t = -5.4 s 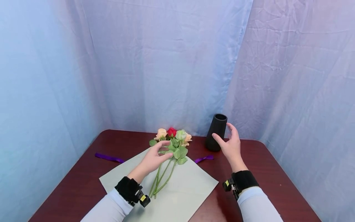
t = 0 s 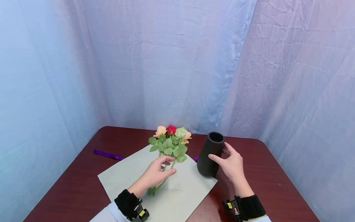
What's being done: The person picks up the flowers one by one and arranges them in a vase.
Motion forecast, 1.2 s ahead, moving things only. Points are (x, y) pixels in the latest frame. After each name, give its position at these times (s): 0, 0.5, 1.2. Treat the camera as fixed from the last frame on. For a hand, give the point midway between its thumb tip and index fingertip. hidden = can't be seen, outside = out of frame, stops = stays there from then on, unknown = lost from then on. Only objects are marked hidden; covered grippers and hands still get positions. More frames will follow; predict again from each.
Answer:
left hand: (176, 164) (173, 161) (170, 157)

